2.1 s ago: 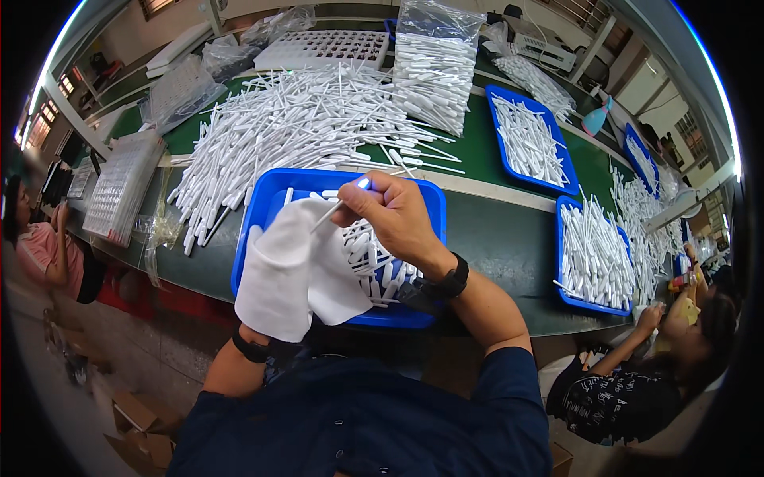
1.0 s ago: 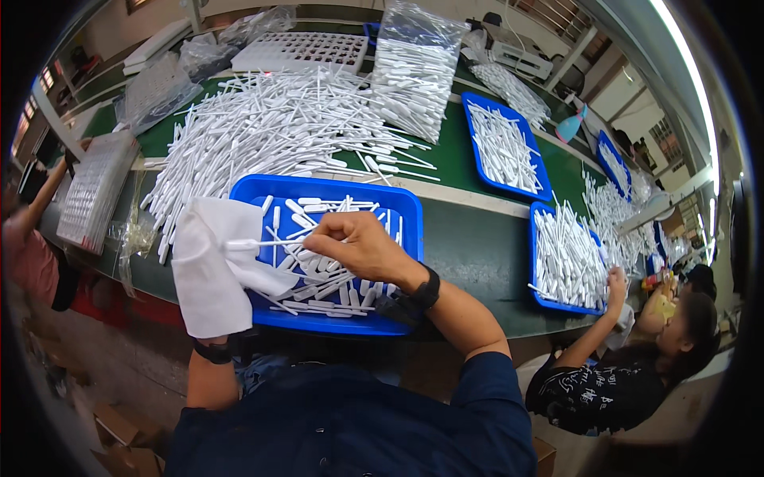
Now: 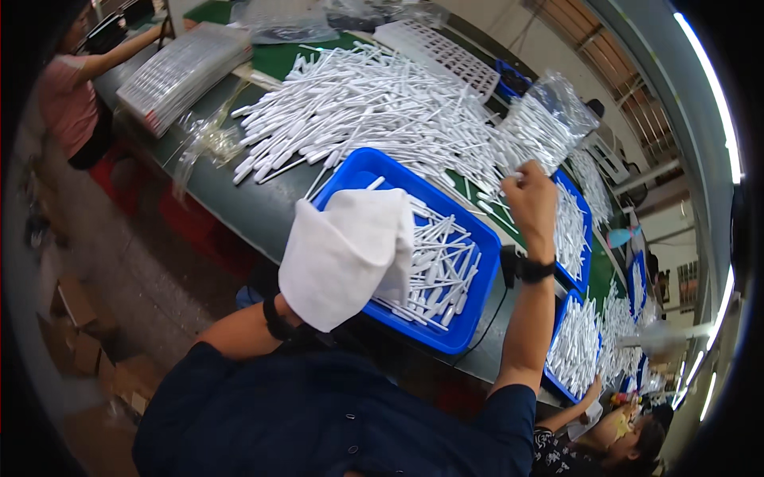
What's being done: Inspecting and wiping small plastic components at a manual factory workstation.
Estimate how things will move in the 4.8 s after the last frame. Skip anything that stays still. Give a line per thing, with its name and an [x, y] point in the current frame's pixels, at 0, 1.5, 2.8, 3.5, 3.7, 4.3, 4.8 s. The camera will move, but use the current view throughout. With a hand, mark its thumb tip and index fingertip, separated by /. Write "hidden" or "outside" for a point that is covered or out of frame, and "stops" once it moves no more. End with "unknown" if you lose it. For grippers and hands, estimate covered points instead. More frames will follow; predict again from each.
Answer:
white wiping cloth: [346, 253] [367, 246] [388, 274] [388, 273] [379, 259] [366, 246] [348, 251]
white plastic light-up stick: [511, 174] [399, 200] [455, 225] [440, 229] [425, 238] hidden hidden
left hand: [369, 255]/[380, 235] [393, 240]/[404, 208] [415, 278]/[437, 253] [411, 287]/[421, 234] [399, 259]/[403, 212] [410, 262]/[419, 215] [376, 262]/[388, 220]
right hand: [507, 179]/[514, 179] [404, 258]/[402, 257] [471, 215]/[453, 222] [449, 227]/[438, 231] [433, 243]/[425, 242] [470, 206]/[470, 201] [464, 208]/[467, 204]

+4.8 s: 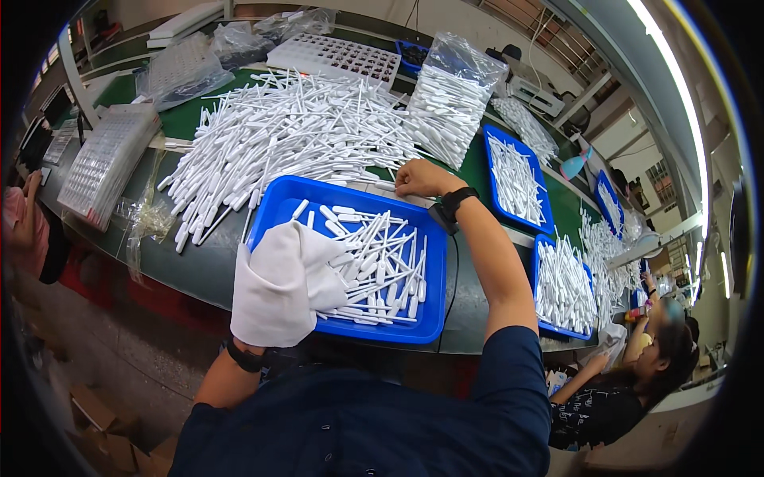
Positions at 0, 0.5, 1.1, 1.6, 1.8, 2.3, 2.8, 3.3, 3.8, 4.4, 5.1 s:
white wiping cloth: [283, 283] [288, 285] [298, 279] [299, 254] [319, 252] [308, 250] [324, 284] [306, 282] [309, 285] [270, 264] [289, 268]
white plastic light-up stick: [387, 185] [398, 155] [324, 240] [317, 219] [318, 227] [319, 222] [370, 235] [372, 229] [374, 232] hidden hidden
white plastic light-up stick: hidden hidden [430, 181] [430, 181] [430, 181] [430, 181] [430, 181] [430, 181] [430, 181] [430, 181] [423, 148]
left hand: [313, 283]/[309, 241] [313, 288]/[311, 241] [327, 275]/[329, 246] [322, 254]/[321, 219] [321, 257]/[323, 231] [322, 259]/[326, 226] [354, 290]/[362, 258] [336, 283]/[345, 265] [339, 284]/[344, 264] [296, 250]/[302, 231] [306, 252]/[311, 229]
right hand: [396, 197]/[399, 191] [399, 164]/[404, 159] [346, 269]/[344, 271] [345, 259]/[337, 263] [346, 265]/[338, 266] [342, 266]/[333, 256] [381, 218]/[369, 228] [381, 217]/[374, 221] [384, 221]/[377, 223] [397, 199]/[394, 202] [431, 167]/[428, 160]

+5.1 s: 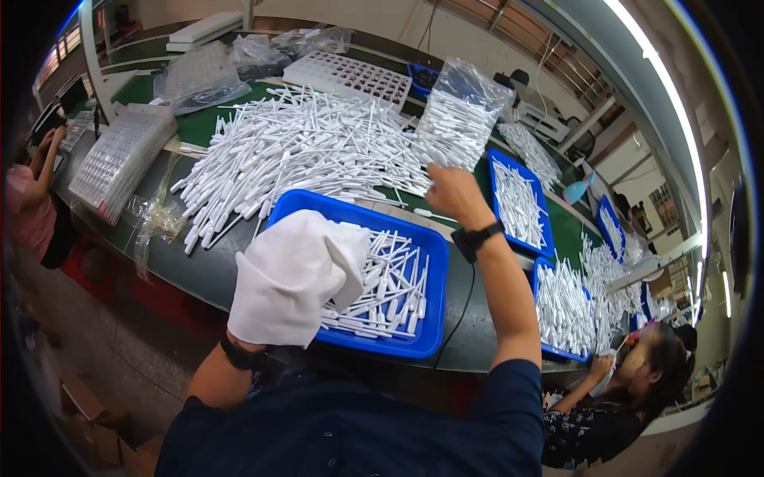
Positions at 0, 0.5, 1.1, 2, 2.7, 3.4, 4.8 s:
white wiping cloth: [295, 277] [302, 272] [319, 280] [323, 277] [332, 288] [312, 287] [260, 279]
white plastic light-up stick: [427, 171] [333, 220] [336, 225] [345, 241] [374, 244] [361, 253] hidden
left hand: [312, 262]/[318, 241] [337, 270]/[344, 247] [347, 289]/[343, 258] [353, 276]/[354, 258] [359, 280]/[357, 261] [342, 276]/[341, 245] [287, 265]/[283, 236]
right hand: [434, 189]/[432, 183] [354, 251]/[347, 252] [352, 262]/[346, 272] [344, 288]/[340, 297] [383, 226]/[372, 240] [370, 233]/[363, 244] [430, 208]/[425, 205]

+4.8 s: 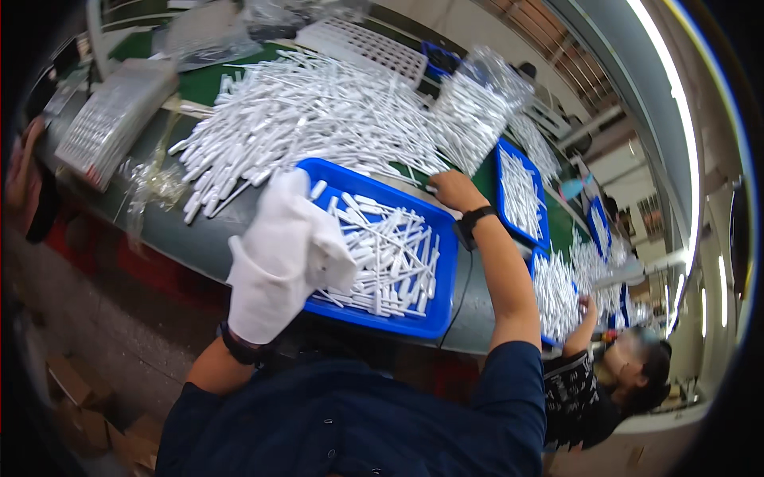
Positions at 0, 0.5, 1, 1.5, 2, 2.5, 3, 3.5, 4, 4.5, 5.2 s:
white wiping cloth: [284, 256] [302, 261] [294, 257] [311, 260] [320, 248] [320, 241] [336, 273] [336, 278] [335, 280] [331, 273] [325, 266]
white plastic light-up stick: [433, 188] [410, 207] [345, 227] [351, 197] [349, 232] [355, 233] [409, 220] hidden hidden hidden hidden
white plastic light-up stick: hidden hidden hidden hidden hidden hidden hidden hidden hidden [382, 107] [384, 170]
left hand: [316, 241]/[312, 209] [338, 245]/[343, 224] [328, 250]/[324, 216] [349, 258]/[362, 232] [355, 244]/[355, 205] [359, 235]/[364, 209] [377, 282]/[388, 251] [372, 297]/[372, 246] [368, 300]/[372, 256] [363, 299]/[375, 266] [343, 282]/[367, 237]
right hand: [439, 188]/[434, 185] [416, 208]/[413, 196] [363, 246]/[357, 238] [365, 245]/[353, 246] [358, 264]/[343, 264] [357, 274]/[343, 271] [411, 218]/[399, 220] [363, 175]/[363, 171] [307, 133]/[308, 133] [387, 126]/[389, 124] [388, 204]/[374, 206]

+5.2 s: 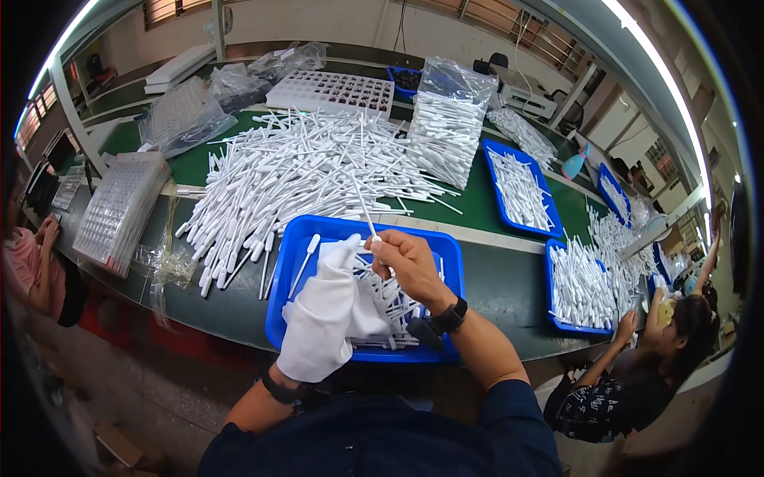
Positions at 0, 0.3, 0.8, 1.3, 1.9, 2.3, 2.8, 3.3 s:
white wiping cloth: [328, 312] [314, 295] [333, 296] [324, 306] [332, 313] [332, 317] [326, 311] [321, 308]
white plastic light-up stick: [365, 211] [343, 245] [334, 249] [353, 251] hidden hidden hidden hidden
white plastic light-up stick: hidden hidden hidden hidden hidden hidden [344, 151] [358, 199]
left hand: [350, 324]/[361, 279] [346, 302]/[347, 260] [350, 289]/[344, 260] [355, 303]/[356, 278] [344, 315]/[353, 292] [355, 327]/[364, 296] [346, 327]/[345, 292] [334, 270]/[341, 251]
right hand: [376, 243]/[365, 246] [363, 276]/[349, 282] [354, 293]/[345, 301] [366, 274]/[361, 279] [399, 228]/[404, 234] [353, 180]/[349, 180] [346, 168]/[345, 166] [366, 216]/[351, 213]

